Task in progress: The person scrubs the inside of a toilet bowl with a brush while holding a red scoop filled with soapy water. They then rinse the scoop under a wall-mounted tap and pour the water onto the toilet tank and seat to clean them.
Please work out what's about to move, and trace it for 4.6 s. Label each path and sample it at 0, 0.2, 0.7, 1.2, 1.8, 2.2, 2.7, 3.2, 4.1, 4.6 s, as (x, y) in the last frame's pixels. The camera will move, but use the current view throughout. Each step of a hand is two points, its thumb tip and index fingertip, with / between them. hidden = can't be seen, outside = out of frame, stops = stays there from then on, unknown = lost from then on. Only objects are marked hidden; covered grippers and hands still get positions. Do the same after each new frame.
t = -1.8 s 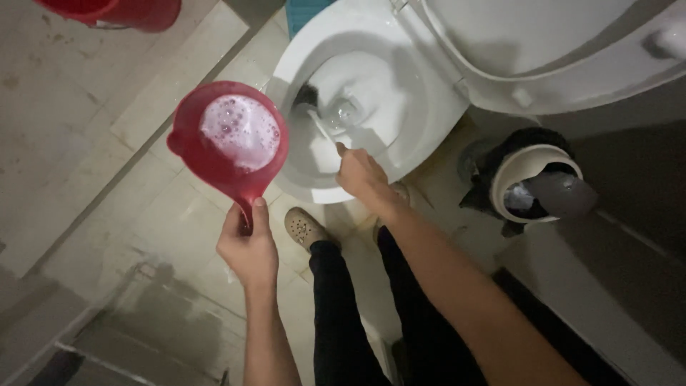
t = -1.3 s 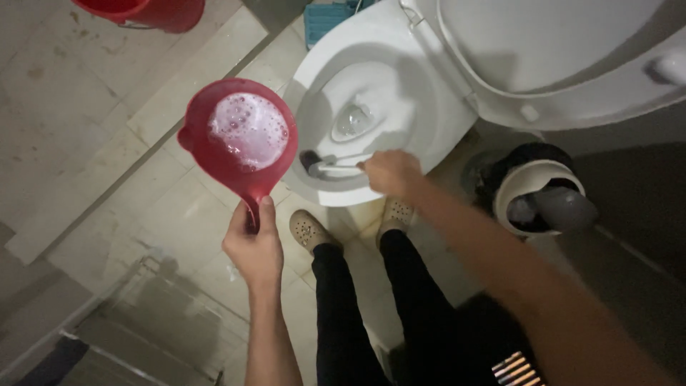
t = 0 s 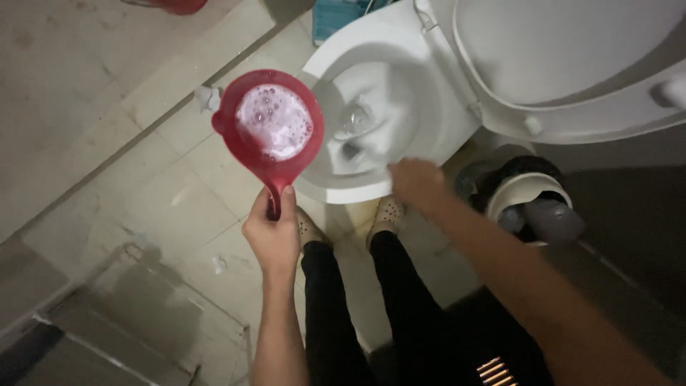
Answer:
red plastic scoop: (269, 130) (270, 131) (270, 135) (281, 130) (277, 132) (285, 134) (286, 139) (292, 133) (298, 132) (285, 128)
white-handled toilet brush: (373, 160) (404, 150) (408, 144) (397, 106) (406, 116) (408, 123) (410, 137) (392, 103) (389, 118) (338, 167)
left hand: (286, 188)/(280, 180) (286, 189)/(285, 185) (284, 192)/(279, 184) (291, 187)/(282, 178) (287, 190)/(278, 181) (292, 192)/(282, 183) (294, 195)/(285, 187) (303, 189)/(296, 181) (306, 190)/(298, 180) (297, 186)/(291, 182)
right hand: (399, 180)/(400, 175) (426, 172)/(437, 168) (431, 162)/(435, 157) (423, 130)/(421, 121) (437, 149)/(436, 139) (428, 156)/(429, 138) (428, 148)/(432, 137) (401, 155)/(406, 130) (375, 142)/(362, 142) (356, 183)/(356, 168)

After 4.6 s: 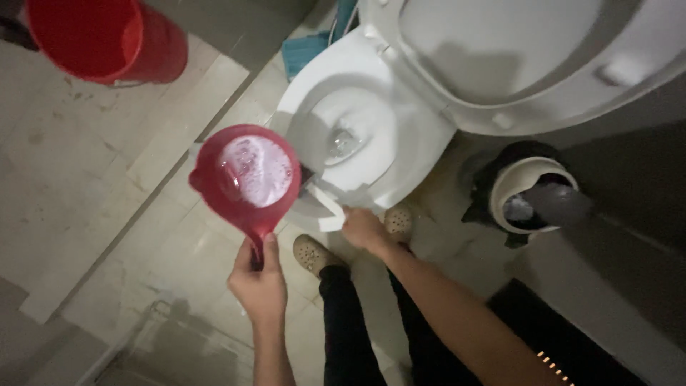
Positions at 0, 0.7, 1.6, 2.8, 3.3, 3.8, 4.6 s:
red plastic scoop: (248, 182) (241, 188) (237, 189) (240, 197) (273, 191) (312, 188) (252, 220)
white-handled toilet brush: (325, 198) (331, 151) (334, 182) (357, 193) (381, 159) (365, 188) (356, 144)
left hand: (268, 235)/(264, 231) (264, 238)/(262, 236) (261, 241)/(262, 236) (264, 244)/(259, 236) (284, 237)/(277, 232) (319, 233)/(307, 221) (269, 263)/(263, 257)
right hand: (345, 210)/(344, 195) (356, 182)/(355, 164) (366, 190)/(354, 179) (404, 170)/(413, 167) (427, 178)/(414, 159) (408, 213)/(395, 188) (374, 174)/(376, 159)

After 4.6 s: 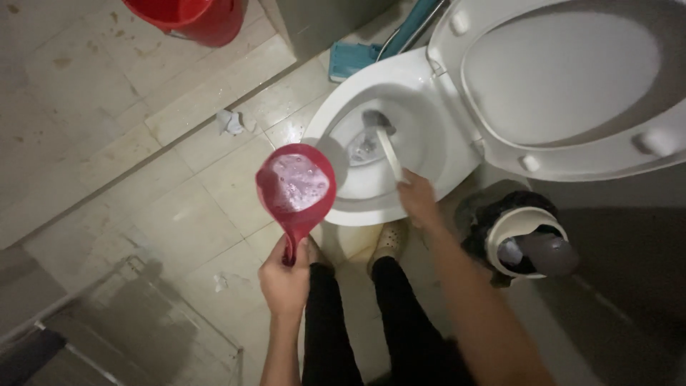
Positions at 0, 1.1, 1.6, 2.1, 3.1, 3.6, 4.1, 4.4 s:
red plastic scoop: (296, 193) (274, 177) (279, 180) (287, 176) (286, 171) (292, 170) (296, 159) (294, 161)
white-handled toilet brush: (389, 152) (341, 175) (355, 166) (372, 142) (341, 193) (365, 199) (381, 195) (426, 139)
left hand: (303, 239)/(294, 232) (287, 228)/(281, 220) (291, 229)/(283, 222) (297, 224)/(292, 218) (296, 221)/(293, 215) (302, 221)/(300, 219) (305, 213)/(299, 209) (303, 216)/(296, 208)
right hand: (399, 184)/(402, 171) (369, 184)/(366, 184) (371, 180)/(370, 179) (375, 178)/(370, 168) (365, 212)/(360, 206) (387, 213)/(387, 212) (404, 212)/(406, 205) (444, 174)/(445, 163)

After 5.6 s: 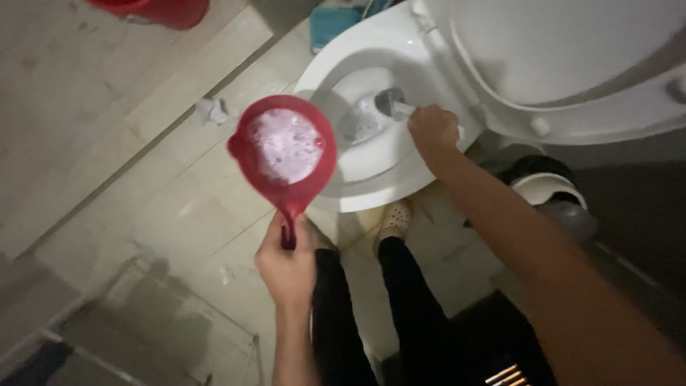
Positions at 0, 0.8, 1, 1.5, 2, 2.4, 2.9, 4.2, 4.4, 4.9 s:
red plastic scoop: (284, 157) (294, 152) (292, 159) (280, 155) (245, 166) (251, 162) (262, 155) (339, 183) (314, 187) (240, 202)
white-handled toilet brush: (405, 109) (424, 118) (396, 153) (341, 142) (344, 140) (352, 134) (368, 105) (397, 199) (434, 190) (349, 176)
left hand: (300, 215)/(287, 204) (310, 208)/(297, 199) (309, 214)/(298, 206) (301, 212)/(294, 206) (271, 219)/(272, 222) (275, 213)/(277, 214) (282, 205)/(279, 202) (339, 236)/(324, 216) (319, 238)/(304, 221) (260, 253)/(241, 242)
right hand: (432, 146)/(431, 128) (442, 153)/(441, 124) (398, 180)/(403, 176) (353, 171)/(350, 156) (361, 175)/(358, 166) (385, 162)/(369, 140) (381, 130)/(394, 150) (451, 228)/(434, 196) (475, 224)/(466, 197) (384, 190)/(373, 174)

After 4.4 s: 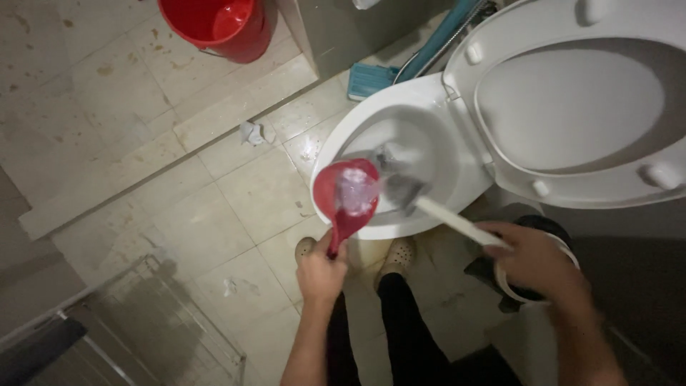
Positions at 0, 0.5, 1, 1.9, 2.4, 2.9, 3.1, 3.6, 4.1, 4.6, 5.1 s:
red plastic scoop: (346, 199) (285, 200) (290, 201) (292, 190) (304, 188) (298, 185) (306, 182) (312, 183) stops
white-handled toilet brush: (448, 218) (370, 201) (368, 185) (392, 159) (369, 192) (386, 165) (367, 190) (414, 190) (372, 203) (405, 193) (429, 182)
left hand: (343, 243)/(333, 227) (293, 246)/(277, 235) (294, 247)/(277, 239) (296, 237)/(283, 228) (309, 234)/(297, 225) (306, 231)/(297, 224) (314, 230)/(305, 223) stops
right hand: (481, 250)/(474, 227) (400, 218)/(391, 202) (394, 209)/(387, 192) (392, 196)/(398, 186) (390, 215)/(390, 206) (387, 200)/(388, 192) (386, 211)/(384, 198) (438, 193)/(427, 187) (400, 214)/(388, 204) (442, 191)/(445, 189) (445, 191)/(447, 186)

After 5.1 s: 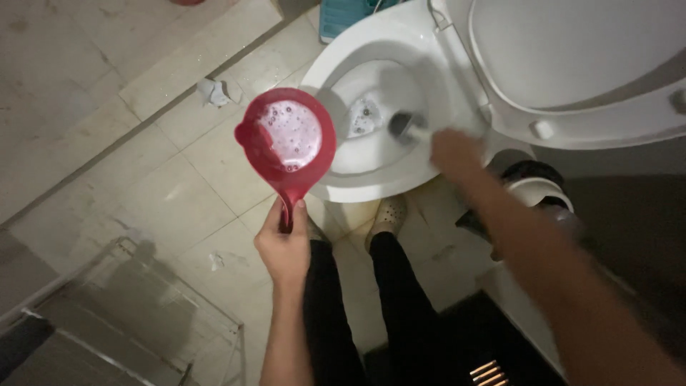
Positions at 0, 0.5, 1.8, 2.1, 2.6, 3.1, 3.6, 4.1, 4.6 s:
red plastic scoop: (287, 146) (281, 150) (282, 140) (288, 136) (283, 139) (285, 140) (331, 134) (332, 136) (331, 140)
white-handled toilet brush: (422, 134) (424, 118) (369, 117) (389, 100) (423, 92) (404, 102) (408, 105) (417, 106) (411, 110)
left hand: (299, 203)/(285, 191) (295, 206)/(280, 194) (298, 195)/(289, 189) (302, 193)/(292, 185) (296, 194)/(288, 185) (297, 195)/(280, 187) (333, 189)/(315, 179) (337, 187)/(321, 180) (334, 195)/(314, 187)
right hand: (440, 143)/(442, 137) (453, 129)/(455, 122) (395, 143)/(388, 127) (399, 133)/(400, 114) (443, 112)/(446, 101) (449, 124)/(442, 115) (444, 129)/(440, 118) (408, 121)/(410, 112) (409, 132)/(406, 124)

